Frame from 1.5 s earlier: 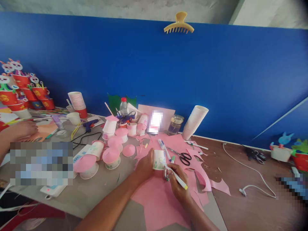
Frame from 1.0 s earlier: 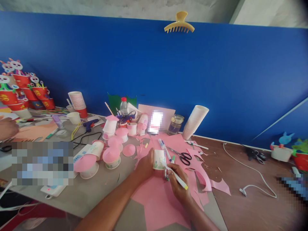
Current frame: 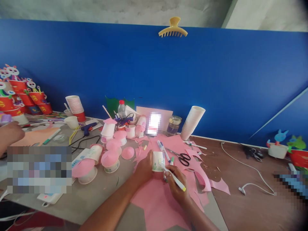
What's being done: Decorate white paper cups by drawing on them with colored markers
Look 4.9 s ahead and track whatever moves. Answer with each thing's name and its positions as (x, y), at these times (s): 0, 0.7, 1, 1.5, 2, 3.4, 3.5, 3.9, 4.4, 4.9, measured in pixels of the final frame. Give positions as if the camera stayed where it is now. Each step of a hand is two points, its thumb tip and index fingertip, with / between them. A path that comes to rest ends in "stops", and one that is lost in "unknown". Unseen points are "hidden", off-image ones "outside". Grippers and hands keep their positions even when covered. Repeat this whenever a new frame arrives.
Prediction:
white marker with yellow end: (175, 179) (176, 180) (176, 180) (177, 180) (177, 179) (179, 175) stops
right hand: (168, 172)/(165, 169) (169, 172)/(165, 170) (169, 171)/(165, 170) (169, 171)/(165, 170) (170, 170)/(166, 170) (173, 167)/(169, 169) (172, 168)/(169, 169) (174, 166)/(171, 168) stops

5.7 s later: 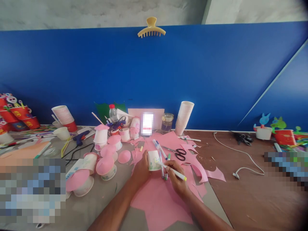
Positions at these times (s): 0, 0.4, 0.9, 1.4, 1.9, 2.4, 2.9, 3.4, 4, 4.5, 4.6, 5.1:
white marker with yellow end: (175, 172) (176, 170) (176, 170) (176, 170) (176, 170) (176, 170) (175, 169) (175, 170) (176, 170) (177, 171) (177, 169) (181, 166)
right hand: (167, 166)/(164, 167) (169, 164)/(166, 166) (168, 164)/(166, 166) (168, 164)/(165, 166) (168, 164)/(165, 165) (167, 164)/(165, 165) (168, 163)/(166, 164) (167, 164)/(165, 165) (168, 164)/(166, 166) (168, 164)/(166, 165) (169, 163)/(167, 165) (174, 158)/(172, 153)

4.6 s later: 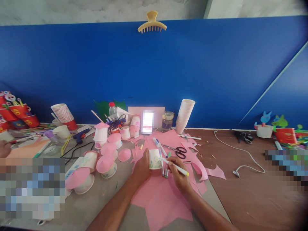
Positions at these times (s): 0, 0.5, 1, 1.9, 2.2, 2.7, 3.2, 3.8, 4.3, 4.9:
white paper cup with drawings: (155, 159) (153, 157) (154, 157) (155, 153) (148, 148) (150, 151) (136, 146) (144, 147) (152, 151) (158, 156)
white marker with yellow end: (177, 167) (181, 164) (169, 164) (172, 163) (178, 159) (171, 159) (170, 181) (170, 177) (167, 173) (169, 167)
yellow marker cap: hidden hidden hidden hidden hidden hidden (144, 157) (148, 162) (153, 167) hidden
left hand: (153, 165)/(152, 155) (152, 162)/(148, 148) (155, 166)/(151, 150) (153, 163)/(151, 148) (148, 157)/(147, 146) (148, 160)/(149, 152) (140, 147)/(145, 149) (144, 148)/(151, 158) (151, 155)/(158, 167) (161, 162)/(165, 168)
right hand: (169, 161)/(167, 163) (175, 156)/(172, 151) (163, 167)/(162, 155) (166, 166)/(165, 153) (173, 157)/(172, 150) (170, 163)/(166, 151) (161, 175)/(157, 165) (164, 169)/(159, 162) (160, 169)/(159, 161) (161, 167)/(162, 157)

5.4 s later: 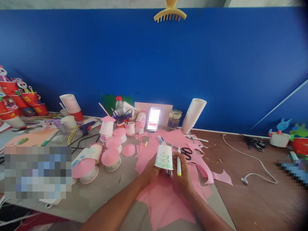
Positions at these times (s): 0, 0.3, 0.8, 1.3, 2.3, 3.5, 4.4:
white paper cup with drawings: (164, 157) (164, 158) (159, 153) (152, 146) (154, 148) hidden (152, 145)
white marker with yellow end: (179, 163) (178, 164) (178, 165) (182, 169) (176, 170) (170, 172) (151, 169)
left hand: (165, 163)/(167, 162) (165, 162)/(168, 163) (162, 160)/(161, 164) (156, 154)/(155, 156) (156, 155)/(157, 161) unknown
right hand: (172, 162)/(173, 155) (171, 162)/(171, 156) (170, 163)/(171, 155) (178, 163)/(173, 160) (170, 165)/(167, 164) (165, 166)/(160, 159) (172, 157)/(170, 155)

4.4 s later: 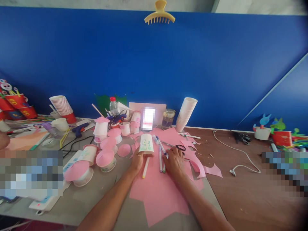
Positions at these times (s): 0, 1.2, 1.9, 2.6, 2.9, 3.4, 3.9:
white marker with light blue end: (160, 160) (160, 160) (160, 160) (160, 160) (158, 158) (165, 157) (165, 155)
left hand: (146, 148)/(149, 147) (146, 147)/(145, 144) (147, 148)/(146, 145) (147, 148)/(146, 145) (147, 149)/(148, 146) (149, 151)/(147, 146) (148, 147)/(143, 151)
right hand: (166, 155)/(165, 153) (175, 145)/(172, 142) (169, 152)/(166, 147) (165, 153)/(162, 150) (159, 157)/(159, 152) (167, 150)/(162, 148) (163, 148)/(161, 149)

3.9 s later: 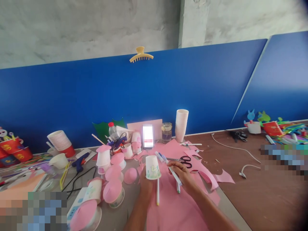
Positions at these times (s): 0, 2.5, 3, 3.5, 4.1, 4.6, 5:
white paper cup with drawings: (153, 167) (143, 160) (148, 164) (155, 167) stops
white marker with light blue end: (175, 175) (157, 198) (159, 217) (176, 177) (177, 184) stops
left hand: (155, 168)/(151, 173) (147, 166)/(145, 177) unknown
right hand: (170, 166)/(168, 167) (155, 202)/(156, 207) (152, 230)/outside (170, 178)/(167, 169) (172, 183)/(166, 170) (170, 180)/(167, 177) (169, 179)/(166, 177)

